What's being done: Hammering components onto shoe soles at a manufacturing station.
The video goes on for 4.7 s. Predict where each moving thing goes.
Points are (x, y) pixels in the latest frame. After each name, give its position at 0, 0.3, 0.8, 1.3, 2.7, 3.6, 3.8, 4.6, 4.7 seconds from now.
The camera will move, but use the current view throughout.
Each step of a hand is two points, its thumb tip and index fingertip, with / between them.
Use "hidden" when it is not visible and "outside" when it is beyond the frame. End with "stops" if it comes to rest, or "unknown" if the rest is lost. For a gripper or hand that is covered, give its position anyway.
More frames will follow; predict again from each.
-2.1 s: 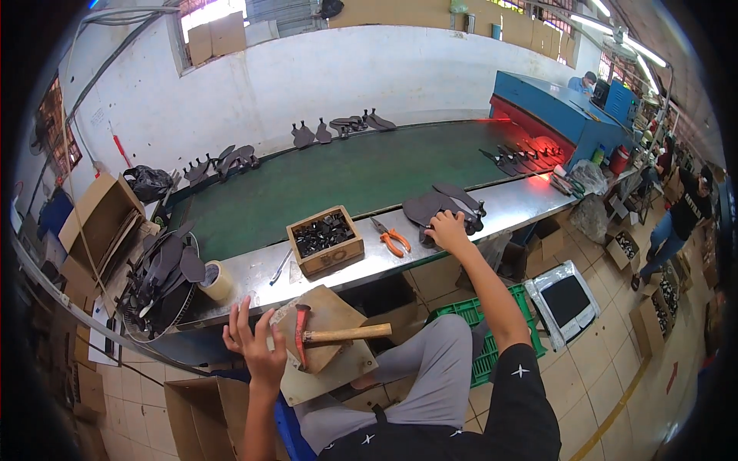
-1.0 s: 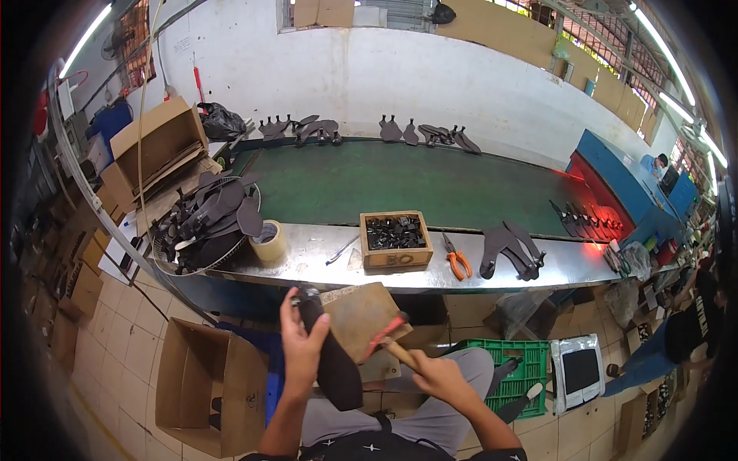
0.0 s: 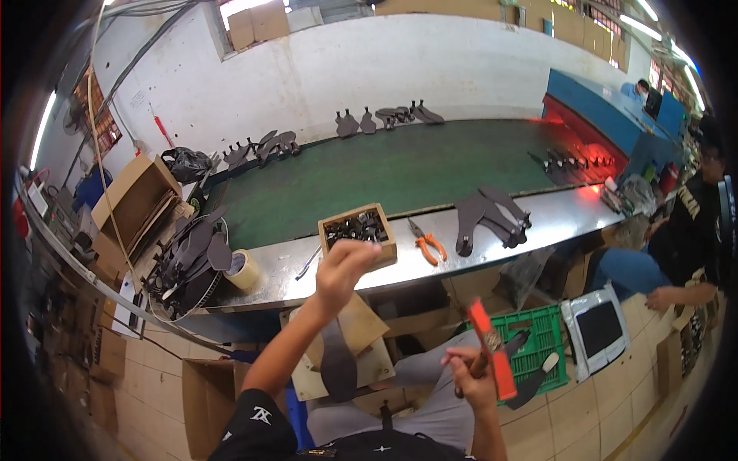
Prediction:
red-headed hammer with wooden handle: (487, 355) (476, 349) (465, 372) (396, 316) (333, 309) (350, 298) (333, 327) (340, 346) (340, 346)
dark heeled shoe sole: (337, 360) (337, 360) (337, 360) (330, 353) (346, 362) (348, 372) (344, 424) outside outside
small black heel tip: (376, 242) (402, 362) (381, 400) (352, 345) hidden (336, 330) (347, 376) (379, 435) (382, 440)
left hand: (370, 256)/(375, 249) (392, 376)/(397, 376) (382, 407)/(373, 393) (329, 338)/(316, 314) (327, 317)/(326, 306) (337, 340)/(338, 330) (348, 393)/(352, 392) (362, 454)/(368, 455) (366, 458)/(366, 457)
right hand: (452, 360)/(449, 350) (413, 375)/(408, 357) (391, 409)/(392, 394) (359, 357)/(358, 340) (338, 334)/(341, 325) (346, 321)/(345, 303) (347, 340)/(337, 322) (380, 452)/(372, 428) (391, 456)/(377, 436)

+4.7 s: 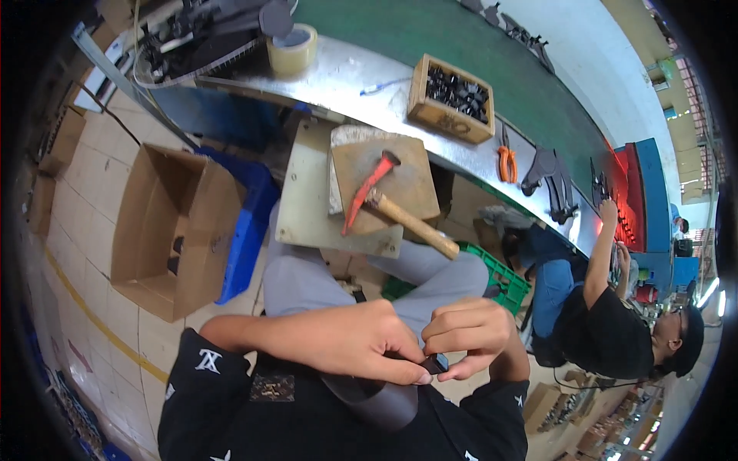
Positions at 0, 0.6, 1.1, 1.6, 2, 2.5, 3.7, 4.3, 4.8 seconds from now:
red-headed hammer with wooden handle: (379, 199) (379, 199) (379, 199) (379, 199) (397, 223) (470, 280) (567, 273) (456, 146) (397, 140)
dark heeled shoe sole: (386, 395) (394, 190) outside hidden hidden hidden hidden hidden hidden
dark heeled shoe sole: (537, 167) (537, 167) (551, 171) (430, 168) (389, 221) (430, 201) (430, 201) (370, 202) (374, 225)
small black heel tip: hidden hidden hidden hidden hidden hidden (492, 264) (409, 154) hidden
left hand: (414, 383)/(398, 375) (351, 125)/(343, 112) (216, 3)/outside (383, 149)/(387, 117) (385, 145)/(373, 103) (447, 99)/(449, 93) (480, 273)/(489, 245) (382, 148)/(372, 127) (384, 167)/(384, 149)
right hand: (440, 385)/(432, 356) (451, 224)/(458, 196) (520, 174)/(532, 173) (421, 199)/(456, 132) (425, 260)/(433, 243) (452, 281)/(449, 278) (493, 268)/(495, 251) (414, 169)/(417, 161) (396, 167)/(398, 152)

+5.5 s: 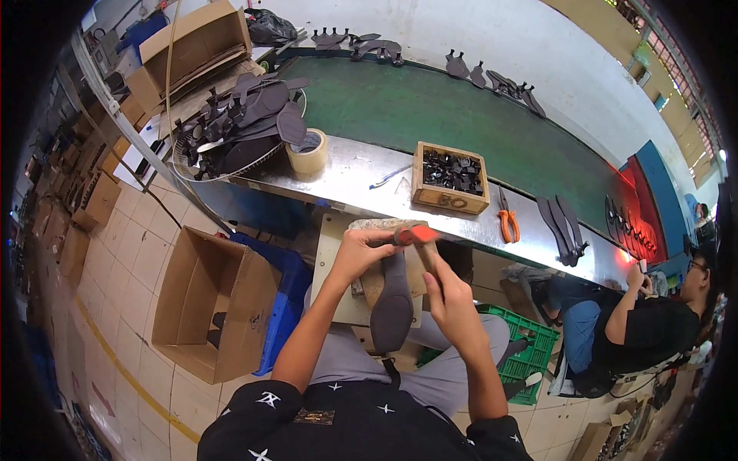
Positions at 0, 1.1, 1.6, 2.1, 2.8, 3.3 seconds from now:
red-headed hammer with wooden handle: (422, 242) (408, 250) (392, 284) stops
dark heeled shoe sole: (392, 300) (398, 369) (398, 400) (396, 425) (396, 357) (242, 95)
small black heel tip: hidden (417, 317) (433, 361) (445, 399) (446, 324) hidden
left hand: (395, 250)/(397, 238) (414, 334)/(411, 327) (427, 375)/(432, 394) (428, 420)/(428, 442) (396, 370)/(407, 356) (244, 99)/(240, 76)
right hand: (431, 276)/(435, 251) (427, 279)/(424, 254) (448, 362)/(424, 349) (446, 418)/(438, 390) (500, 305)/(485, 298) (493, 310)/(482, 312)

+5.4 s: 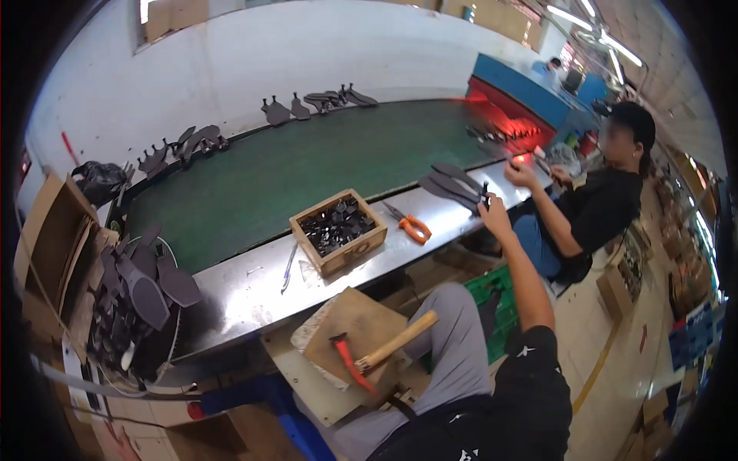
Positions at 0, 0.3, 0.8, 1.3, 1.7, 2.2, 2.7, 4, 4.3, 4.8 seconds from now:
red-headed hammer with wooden handle: (367, 362) (367, 362) (367, 362) (426, 345) (474, 317) (477, 307) (490, 277) (320, 310) (323, 319) (358, 312)
dark heeled shoe sole: (454, 194) (452, 196) (490, 375) (390, 373) (393, 367) (393, 367) (393, 367) (370, 370) stops
small black heel tip: hidden hidden hidden hidden hidden (362, 226) (446, 329) (326, 331) stops
left hand: (110, 440)/(100, 431) outside/(161, 445) (398, 364)/(371, 348) (329, 317)/(315, 308) (339, 238)/(333, 235) (365, 229)/(356, 230) (436, 347)/(441, 339) (333, 334)/(319, 329) (335, 335)/(322, 326) (336, 334)/(328, 324)
right hand: (471, 208)/(477, 201) (449, 200)/(454, 209) (423, 342)/(399, 296) (453, 359)/(460, 354) (460, 331)/(465, 342) (459, 323)/(458, 336) (455, 335)/(441, 324) (341, 320)/(331, 313) (346, 321)/(335, 316) (383, 341)/(374, 325)

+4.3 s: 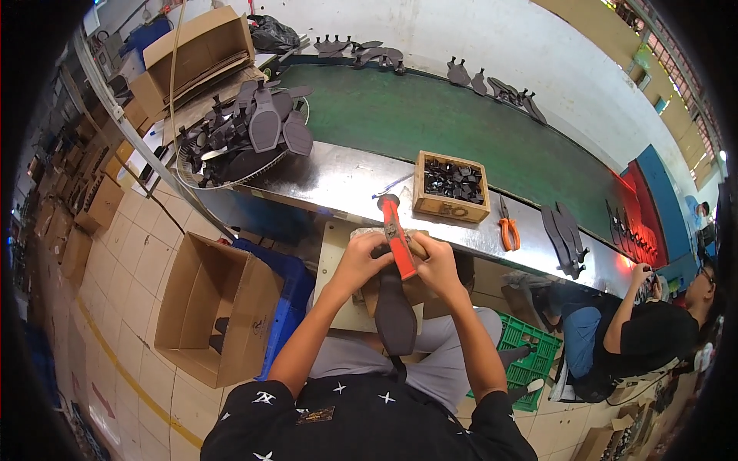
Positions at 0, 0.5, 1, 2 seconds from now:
red-headed hammer with wooden handle: (397, 237) (427, 245) (489, 268) (396, 277)
dark heeled shoe sole: (394, 307) (395, 306) (395, 306) (400, 376)
small black heel tip: (393, 248) (396, 247) (396, 251) (414, 334)
left hand: (394, 257)/(391, 243) (396, 256)/(397, 245) (398, 265)/(390, 224) (418, 345)/(394, 356)
right hand: (412, 253)/(408, 241) (425, 282)/(430, 266) (454, 297)/(461, 267) (418, 298)/(413, 276)

